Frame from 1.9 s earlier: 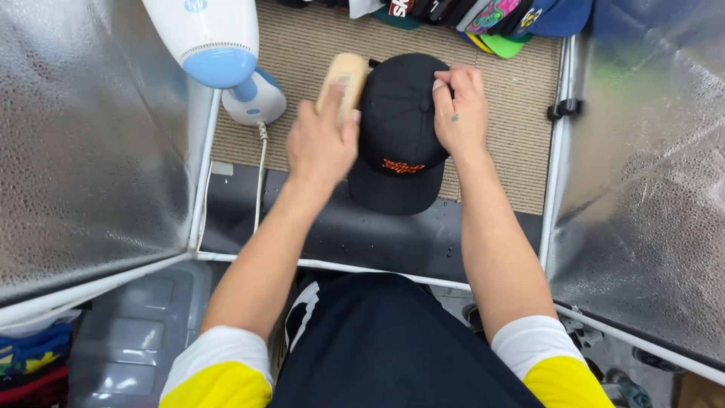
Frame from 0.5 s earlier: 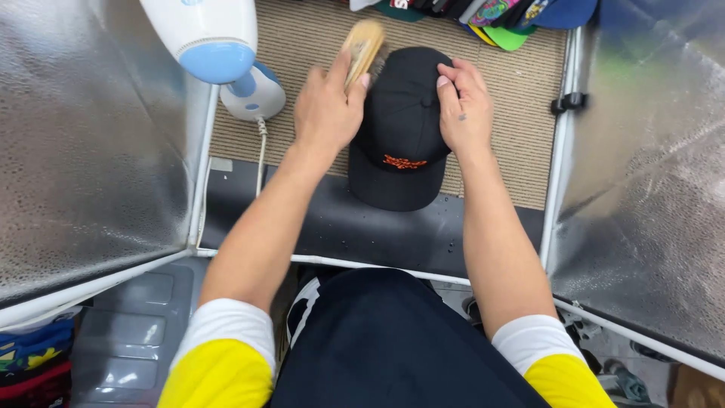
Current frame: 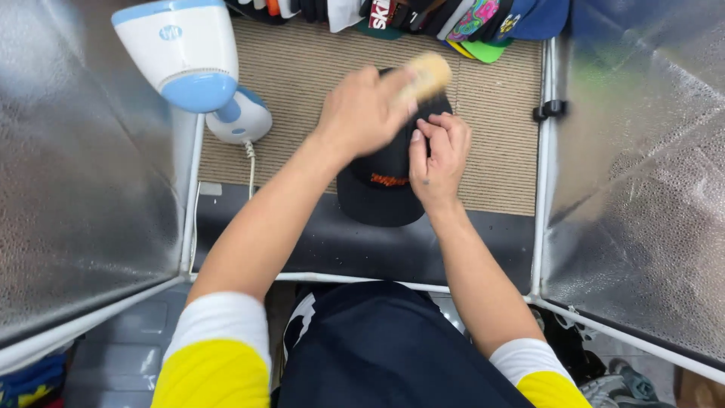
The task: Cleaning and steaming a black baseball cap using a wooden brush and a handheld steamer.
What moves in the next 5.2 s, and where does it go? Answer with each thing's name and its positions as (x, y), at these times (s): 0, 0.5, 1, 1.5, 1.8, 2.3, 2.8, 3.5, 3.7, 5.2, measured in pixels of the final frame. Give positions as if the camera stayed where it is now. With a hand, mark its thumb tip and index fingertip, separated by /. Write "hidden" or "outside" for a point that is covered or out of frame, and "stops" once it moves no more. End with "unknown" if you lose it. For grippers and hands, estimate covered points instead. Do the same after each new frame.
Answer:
black baseball cap with orange lettering: (387, 153) (392, 158) (389, 136) (389, 145) (389, 143) (391, 138) (395, 136) (394, 140) stops
wooden brush: (416, 82) (423, 118) (391, 127) (467, 102) (473, 149) (361, 235) (351, 208) (431, 200) (443, 204) (470, 151)
left hand: (404, 100)/(405, 70) (410, 129)/(403, 97) (359, 178)/(335, 161) (355, 184)/(348, 173) (351, 180)/(348, 169) (337, 182)/(340, 180) (338, 178)/(346, 182) (347, 187)/(348, 194) (353, 189)/(356, 190) (359, 192)/(358, 192)
right hand: (420, 131)/(420, 122) (425, 123)/(432, 73) (378, 156)/(377, 130) (458, 87)/(460, 84) (466, 151)/(481, 127) (368, 244)/(369, 223) (354, 221)/(354, 196) (440, 217)/(450, 190) (444, 222)/(454, 193) (461, 154)/(471, 143)

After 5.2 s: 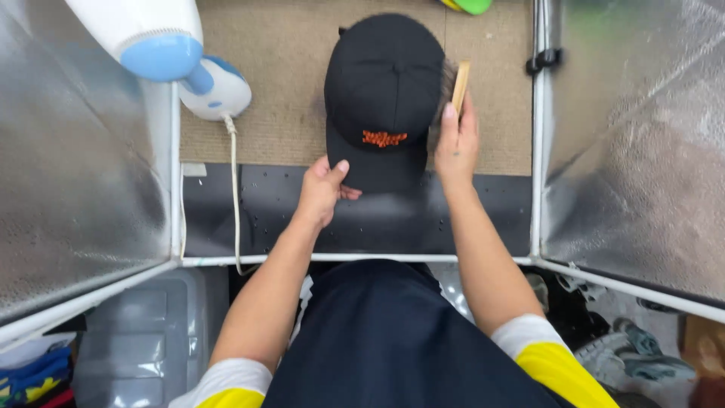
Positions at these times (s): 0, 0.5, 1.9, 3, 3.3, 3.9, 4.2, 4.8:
black baseball cap with orange lettering: (383, 102) (374, 99) (376, 102) (376, 98) (378, 97) (381, 97) (440, 47) (395, 102)
wooden brush: (454, 96) (424, 40) (480, 123) stops
left hand: (346, 158)/(345, 159) (344, 164)/(340, 170) (339, 87)/(313, 99) (341, 43)/(329, 52) (351, 29)/(348, 42) (337, 68)/(316, 61) (399, 20)/(380, 13) (345, 62)/(338, 58)
right hand: (448, 107)/(459, 95) (430, 59)/(438, 35) (428, 85)/(433, 87) (419, 58)/(412, 54) (417, 61)/(409, 47) (425, 74)/(436, 56) (487, 34)/(494, 16) (461, 70)/(480, 34)

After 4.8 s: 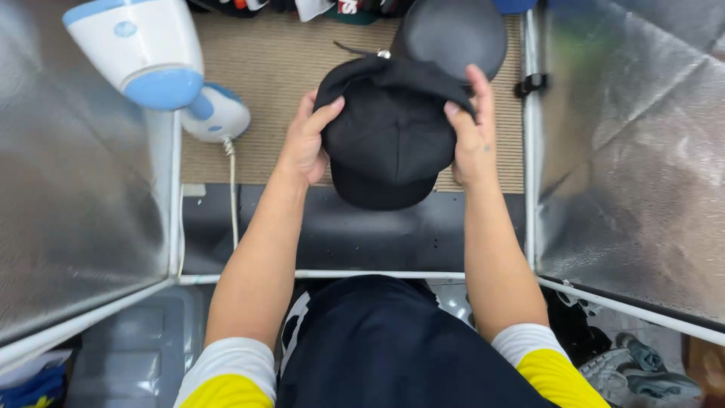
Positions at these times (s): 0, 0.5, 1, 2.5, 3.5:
black baseball cap with orange lettering: (391, 130) (366, 172) (367, 181) (367, 163) (369, 189)
left hand: (343, 94)/(337, 89) (338, 151)/(318, 125) (366, 159)/(365, 149) (343, 101)/(338, 97) (279, 145)/(324, 136)
right hand: (453, 102)/(470, 69) (413, 119)/(400, 124) (409, 121)/(398, 124) (411, 162)/(377, 145) (424, 153)/(407, 142)

